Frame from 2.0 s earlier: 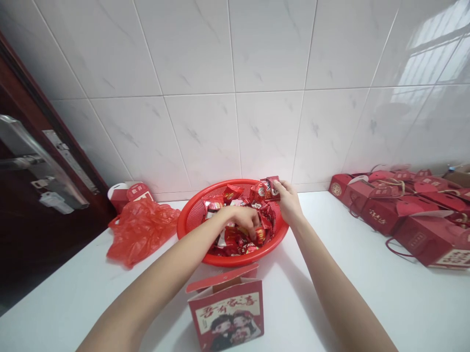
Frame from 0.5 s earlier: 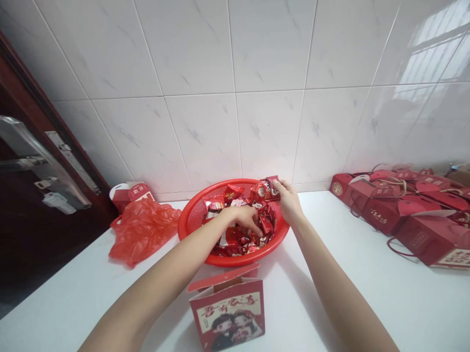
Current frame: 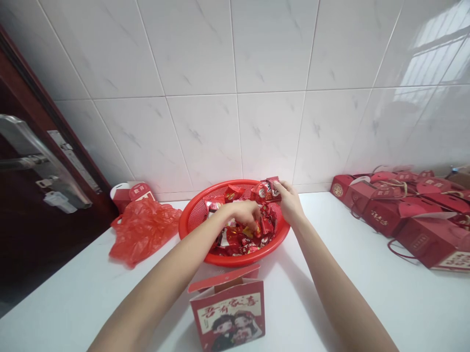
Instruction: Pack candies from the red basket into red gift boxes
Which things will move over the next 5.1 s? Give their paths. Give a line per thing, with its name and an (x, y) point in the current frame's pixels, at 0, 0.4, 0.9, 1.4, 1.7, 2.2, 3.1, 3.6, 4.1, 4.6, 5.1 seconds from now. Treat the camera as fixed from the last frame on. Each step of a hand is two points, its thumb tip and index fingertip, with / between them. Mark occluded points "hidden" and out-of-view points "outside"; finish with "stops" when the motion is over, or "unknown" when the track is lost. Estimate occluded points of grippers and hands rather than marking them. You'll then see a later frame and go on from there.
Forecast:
red gift box with cartoon wedding couple: (228, 313) (228, 313) (228, 313) (228, 313) (242, 317) (248, 325) (249, 324) (249, 326) (257, 322) (276, 330) (268, 312)
bunch of red-wrapped candies: (269, 190) (268, 187) (238, 193) (243, 199) (226, 235) (224, 279) (235, 287) (238, 311) (241, 342) outside hidden
left hand: (256, 234)/(255, 229) (244, 192)/(243, 189) (225, 213)/(211, 213) (197, 340)/(207, 328) (227, 278)/(231, 286) (225, 330)/(229, 299) (225, 330)/(226, 301) (223, 330)/(230, 300) (237, 345)/(279, 310) outside (242, 292)/(256, 253)
right hand: (271, 180)/(272, 185) (270, 176)/(269, 181) (247, 180)/(242, 182) (255, 179)/(252, 179) (242, 207)/(227, 205) (222, 276)/(223, 273) (239, 292)/(221, 302) (239, 293)/(220, 298) (307, 310)/(272, 262) outside/(260, 307) (280, 291)/(271, 285)

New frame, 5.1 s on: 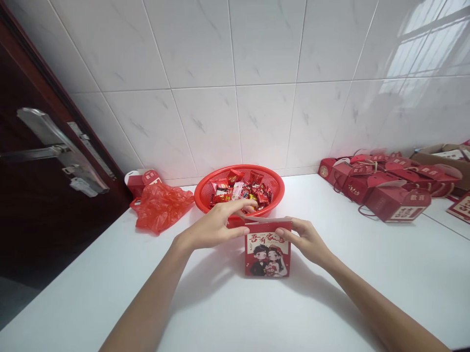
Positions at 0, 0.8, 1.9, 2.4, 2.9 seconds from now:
red gift box with cartoon wedding couple: (267, 249) (271, 246) (275, 241) (277, 240) (283, 239)
left hand: (250, 229)/(258, 208) (254, 231)/(265, 224) (265, 219)/(272, 219) (267, 219)/(274, 214) (265, 216)/(267, 213)
right hand: (275, 227)/(269, 229) (280, 228)/(276, 228) (290, 218)/(283, 218) (291, 219)/(284, 220) (294, 217)/(289, 219)

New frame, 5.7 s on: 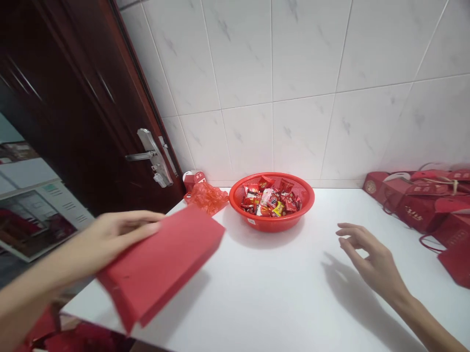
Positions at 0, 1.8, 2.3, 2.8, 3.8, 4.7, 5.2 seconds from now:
red gift box with plain back and slot: (162, 264) (254, 238) stops
bunch of red-wrapped candies: hidden hidden hidden hidden (287, 194) (287, 182) (286, 189)
left hand: (164, 226)/(160, 224) (269, 205)/(270, 206) (272, 222)/(280, 215) (282, 200)/(275, 206) (289, 213)/(282, 209) (287, 213)/(281, 213) (274, 198)/(279, 195)

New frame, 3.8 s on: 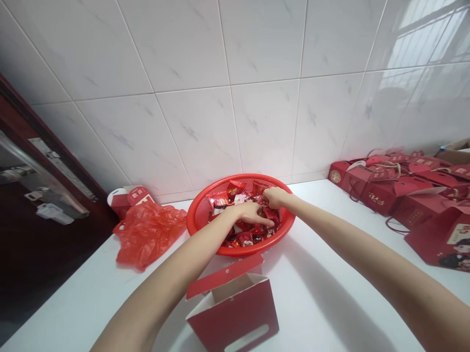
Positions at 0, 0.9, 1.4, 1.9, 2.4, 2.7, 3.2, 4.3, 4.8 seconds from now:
bunch of red-wrapped candies: (264, 200) (263, 187) (262, 195) (254, 190) (256, 186) (256, 187) (257, 183) (267, 178) (267, 179)
left hand: (270, 226)/(261, 220) (268, 227)/(261, 227) (250, 210)/(255, 204) (260, 184)/(252, 185) (262, 188)/(256, 185) (261, 190)/(256, 188) (260, 184)/(254, 181) (251, 208)/(257, 199) (254, 216)/(266, 209)
right hand: (271, 207)/(265, 208) (263, 186)/(260, 177) (263, 194)/(256, 187) (253, 195)/(254, 186) (254, 191)/(257, 185) (254, 195)/(257, 187) (256, 189)/(255, 181) (264, 183)/(268, 178) (265, 184)/(268, 179)

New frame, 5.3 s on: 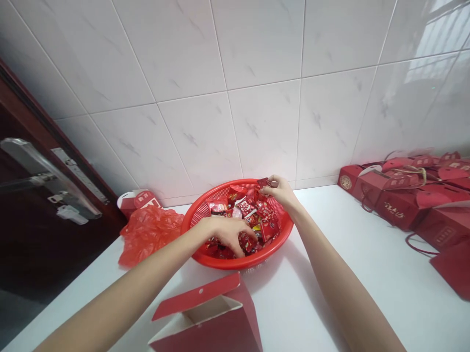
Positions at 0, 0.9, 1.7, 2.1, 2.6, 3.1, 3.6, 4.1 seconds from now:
bunch of red-wrapped candies: (264, 185) (263, 188) (262, 188) (262, 188) (260, 189) (260, 192) stops
left hand: (241, 259)/(256, 243) (237, 257)/(252, 253) (242, 237)/(249, 230) (257, 210)/(258, 200) (251, 202)/(254, 197) (245, 208)/(254, 209) (241, 246)/(256, 238) (250, 211)/(258, 198)

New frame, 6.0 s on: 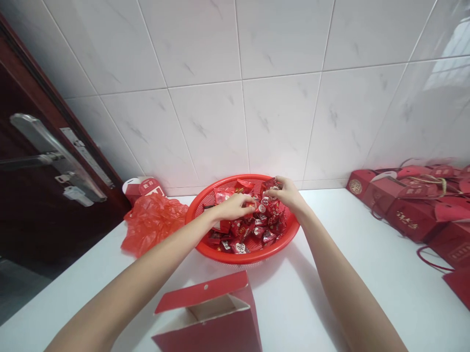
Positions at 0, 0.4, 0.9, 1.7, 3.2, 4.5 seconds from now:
left hand: (256, 209)/(255, 213) (251, 199)/(258, 202) (254, 226)/(268, 224) (261, 242)/(266, 222) (255, 189)/(257, 183) (261, 217)/(265, 212)

